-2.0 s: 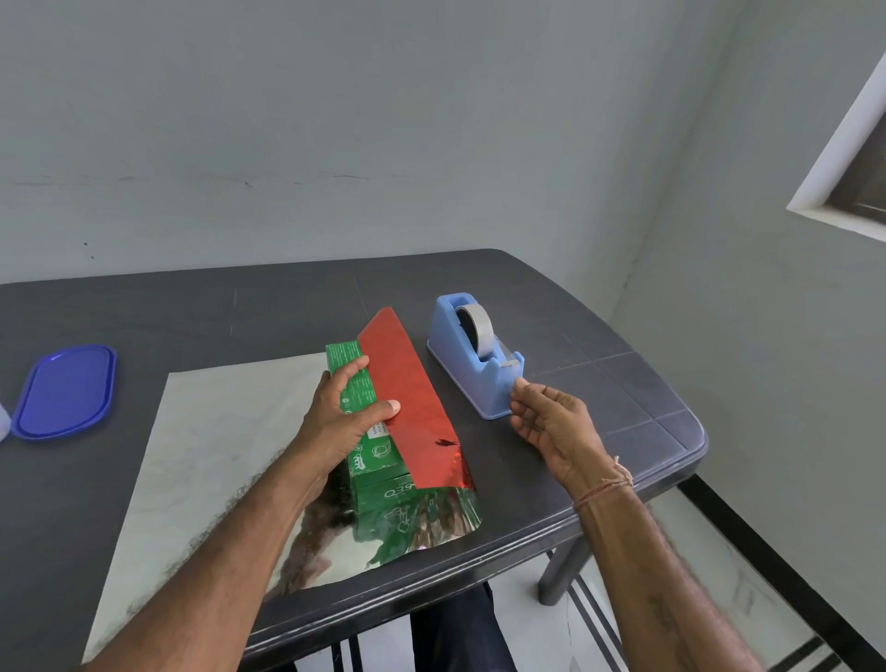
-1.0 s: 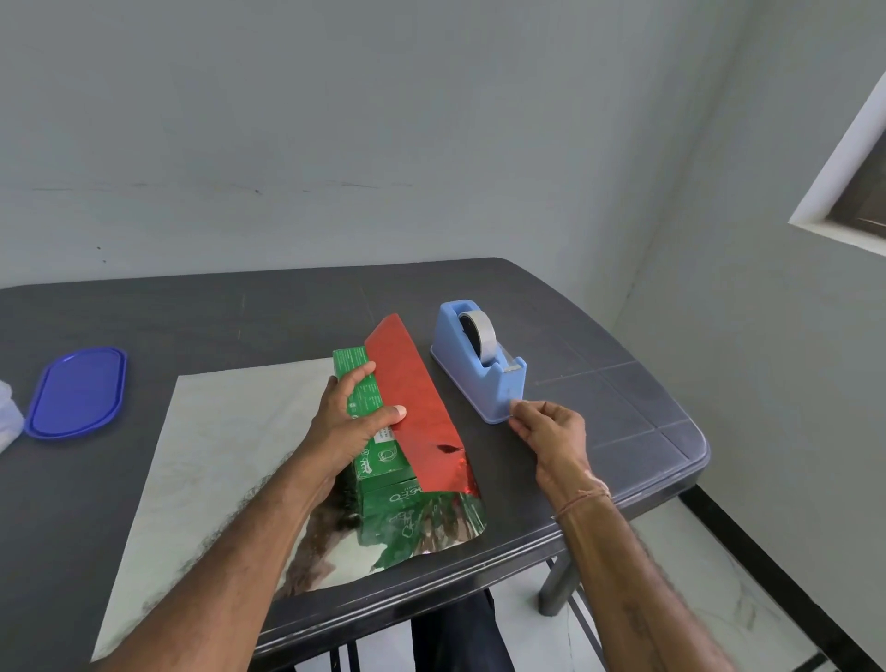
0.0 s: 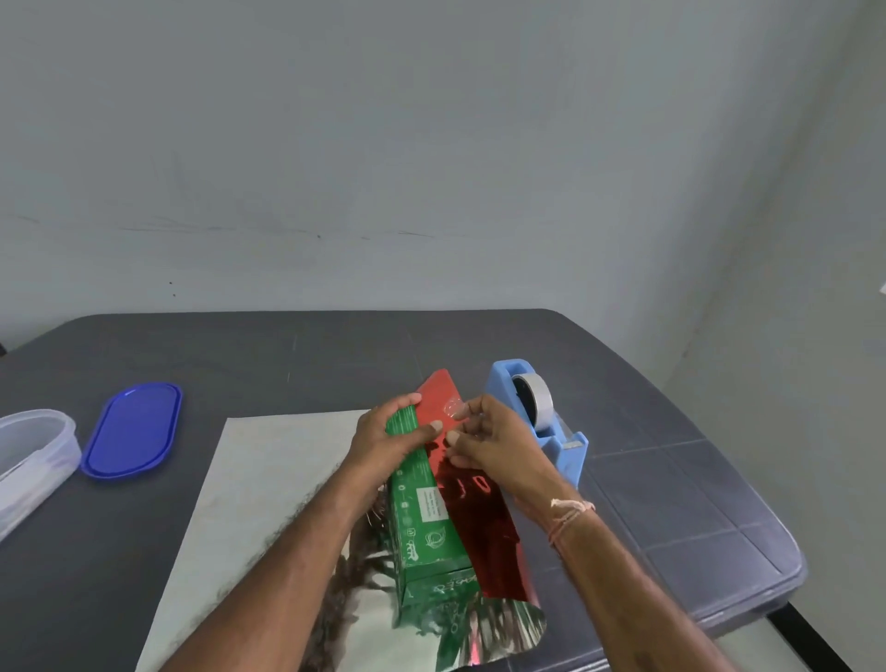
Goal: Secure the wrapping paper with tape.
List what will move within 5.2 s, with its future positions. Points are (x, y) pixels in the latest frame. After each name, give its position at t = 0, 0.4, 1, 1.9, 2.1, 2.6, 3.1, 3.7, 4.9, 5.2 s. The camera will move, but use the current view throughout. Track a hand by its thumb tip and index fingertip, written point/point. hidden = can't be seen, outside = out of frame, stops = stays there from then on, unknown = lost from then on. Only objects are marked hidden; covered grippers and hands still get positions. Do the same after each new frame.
piece of clear tape: (454, 407) (439, 394) (415, 398) hidden hidden hidden (418, 397) (416, 372) (411, 406) (412, 404)
left hand: (446, 425)/(425, 397) (444, 430)/(421, 405) (442, 433)/(417, 416) (445, 433)/(416, 412) (445, 432)/(416, 414) (443, 433)/(415, 415) (446, 431)/(417, 408) (447, 428)/(415, 406) (442, 439)/(424, 416) (441, 438)/(422, 415)
right hand: (450, 437)/(456, 419) (441, 407)/(444, 405) (414, 396)/(420, 402) (404, 411)/(431, 403) (405, 411)/(436, 398) (405, 415)/(441, 403) (417, 395)/(428, 402) (412, 370)/(418, 379) (407, 405)/(419, 409) (403, 411)/(424, 408)

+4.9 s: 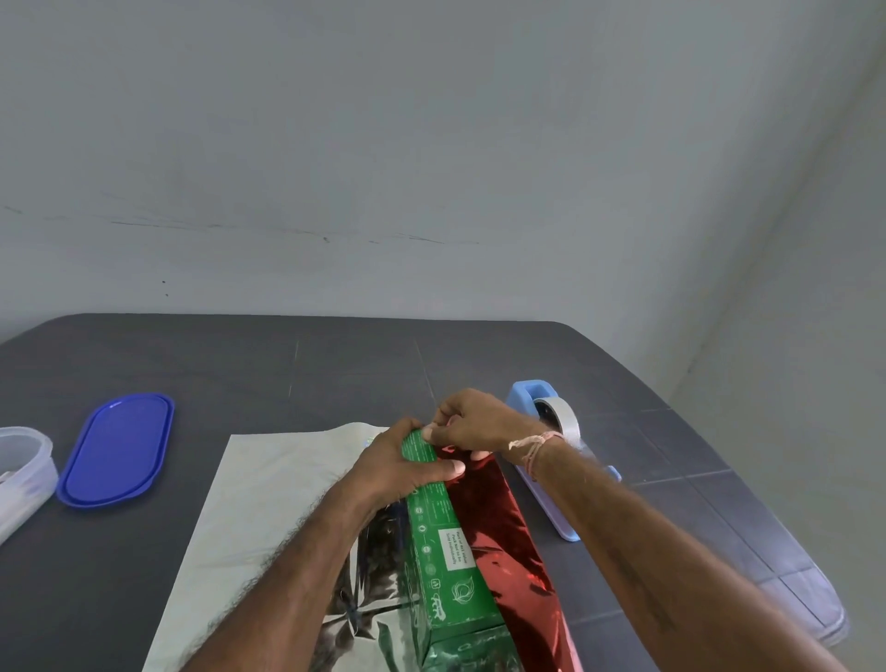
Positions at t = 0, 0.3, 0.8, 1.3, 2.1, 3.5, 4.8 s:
green cardboard box: (446, 538) (446, 538) (446, 537) (447, 536) (444, 538) (436, 554) (437, 553)
red and silver foil wrapping paper: (316, 513) (315, 513) (315, 512) (318, 509) (325, 512) (340, 585) (344, 582)
piece of clear tape: (429, 432) (430, 430) (431, 427) (432, 424) (451, 428) stops
left hand: (464, 471)/(441, 442) (463, 470)/(439, 441) (463, 471)/(437, 447) (465, 468)/(440, 434) (470, 469)/(433, 410) (470, 537)/(443, 436) (465, 538)/(437, 437)
right hand: (424, 430)/(436, 434) (420, 436)/(442, 433) (419, 440)/(464, 422) (429, 418)/(444, 429) (458, 430)/(458, 434) (443, 477)/(452, 491) (433, 498)/(476, 492)

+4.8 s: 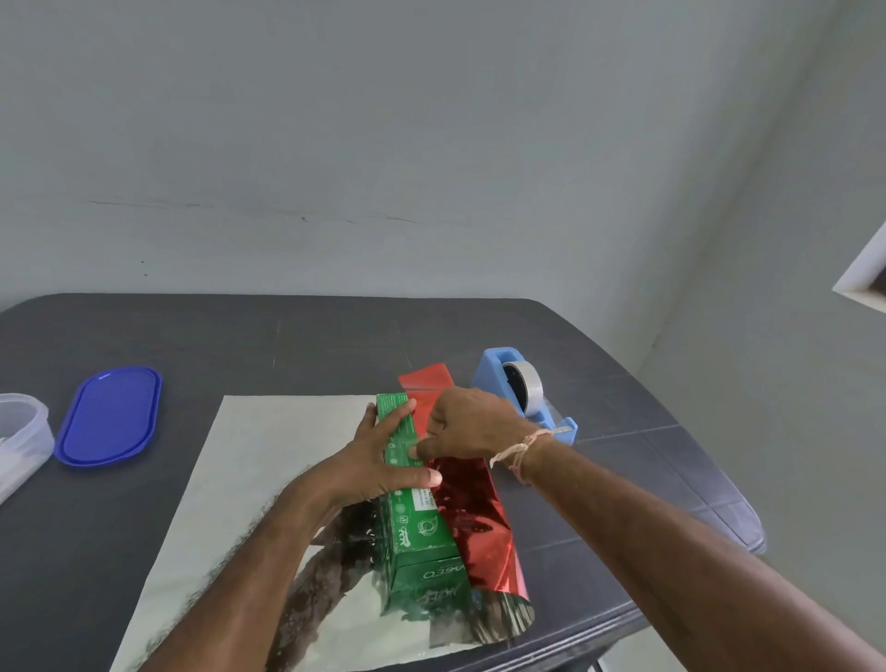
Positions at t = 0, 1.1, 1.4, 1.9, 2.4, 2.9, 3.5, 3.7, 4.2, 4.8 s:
red and silver foil wrapping paper: (332, 521) (333, 520) (331, 518) (336, 521) (351, 539) (344, 535) stops
piece of clear tape: hidden hidden hidden hidden hidden hidden (558, 411) (561, 424) (564, 434) (504, 433)
left hand: (439, 478)/(415, 398) (441, 476)/(415, 394) (441, 475)/(416, 394) (442, 478)/(420, 394) (455, 488)/(440, 422) (457, 505)/(435, 416) stops
right hand: (411, 447)/(449, 440) (425, 440)/(450, 438) (426, 434)/(453, 436) (448, 485)/(466, 441) (484, 489)/(496, 455) (547, 414)/(555, 418) (561, 427)/(557, 432) (559, 436)/(559, 447) (563, 439)/(555, 452) (505, 449)/(502, 453)

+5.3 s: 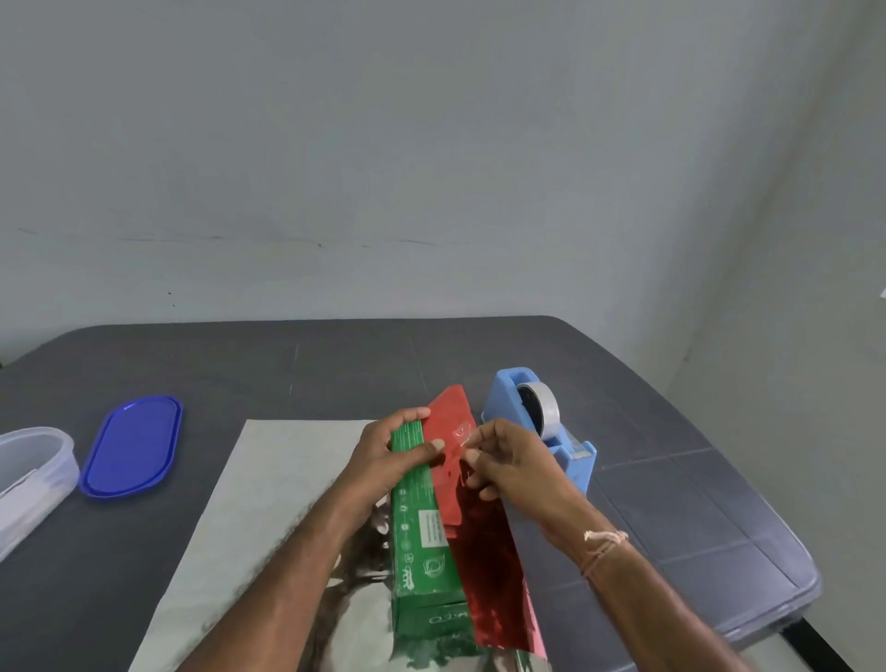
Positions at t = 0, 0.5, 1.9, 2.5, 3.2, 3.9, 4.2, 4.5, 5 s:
green cardboard box: (422, 520) (424, 520) (425, 517) (426, 517) (425, 515) (421, 516) (424, 515) (424, 518) (427, 537)
red and silver foil wrapping paper: (357, 533) (358, 521) (359, 512) (358, 513) (355, 509) (358, 509) (352, 517) (332, 542) (327, 574)
piece of clear tape: (464, 434) (428, 413) (421, 415) (414, 425) (415, 423) (416, 421) (426, 425) (426, 425) hidden
left hand: (445, 442)/(436, 413) (443, 449)/(427, 426) (442, 450)/(427, 431) (442, 453)/(425, 432) (443, 454)/(424, 431) (442, 454)/(424, 433) (444, 448)/(423, 412) (460, 503)/(422, 435) (471, 558)/(450, 486)
right hand: (470, 455)/(467, 449) (426, 412)/(432, 421) (422, 407)/(427, 422) (408, 426)/(428, 415) (409, 423)/(438, 401) (413, 413)/(454, 420) (453, 429)/(474, 397) (455, 527)/(473, 459) (457, 606)/(491, 504)

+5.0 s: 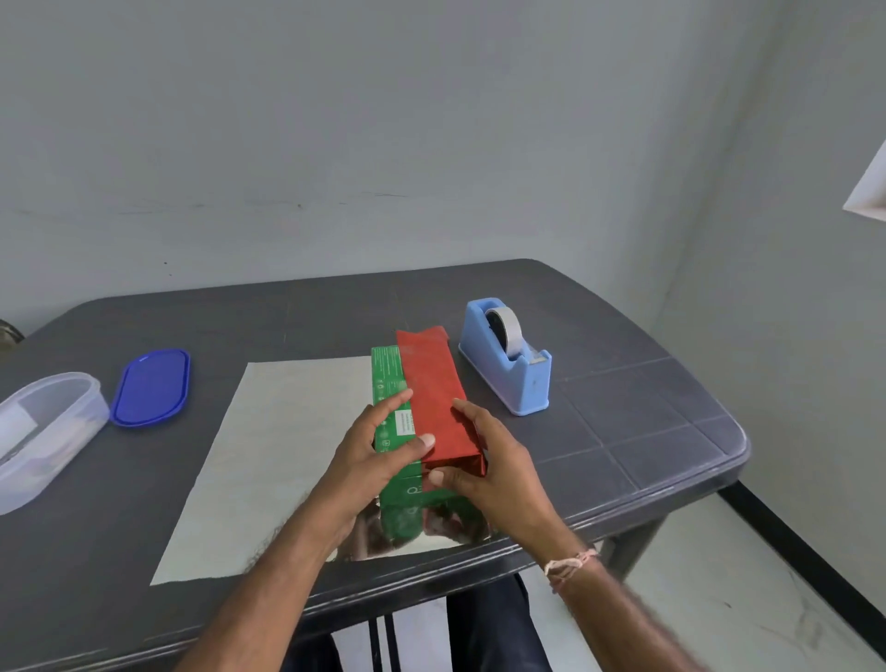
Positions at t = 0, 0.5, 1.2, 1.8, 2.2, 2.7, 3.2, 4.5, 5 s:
piece of clear tape: hidden hidden hidden (531, 346) (536, 357) (539, 360) (541, 372) (398, 417) (405, 431)
left hand: (435, 437)/(417, 387) (433, 436)/(401, 378) (432, 437)/(402, 382) stops
right hand: (427, 476)/(456, 402) (446, 438)/(475, 381) (523, 351)/(532, 357) (535, 355)/(537, 365) (538, 366)/(539, 379) (536, 369)/(533, 382) (537, 375)/(534, 387) (392, 423)/(408, 426) (399, 437)/(432, 419)

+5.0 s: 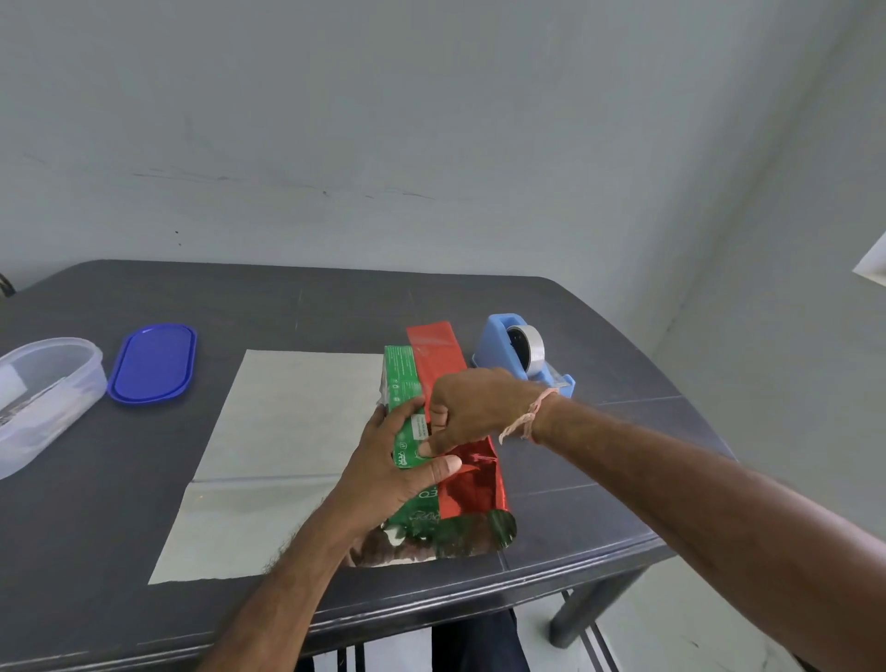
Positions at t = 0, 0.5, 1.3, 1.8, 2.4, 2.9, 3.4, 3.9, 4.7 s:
green cardboard box: (411, 430) (415, 430) (415, 427) (418, 429) (415, 431) (415, 429) (396, 426) (366, 426) (306, 460)
red and silver foil wrapping paper: (327, 457) (328, 458) (330, 458) (352, 459) (351, 459) (353, 460) (345, 461) (332, 445) (302, 466)
left hand: (465, 460)/(426, 396) (466, 460)/(426, 392) (446, 442)/(409, 383) (282, 437)/(201, 440) (278, 438)/(242, 464) (357, 411)/(341, 404) (386, 424)/(366, 414) (328, 371)/(338, 424) (244, 424)/(248, 420)
right hand: (422, 449)/(454, 433) (445, 440)/(477, 421) (433, 429)/(465, 384) (428, 436)/(456, 380) (426, 439)/(451, 391) (422, 441)/(448, 397) (439, 380)/(446, 361) (355, 349)/(347, 346) (253, 441)/(277, 362)

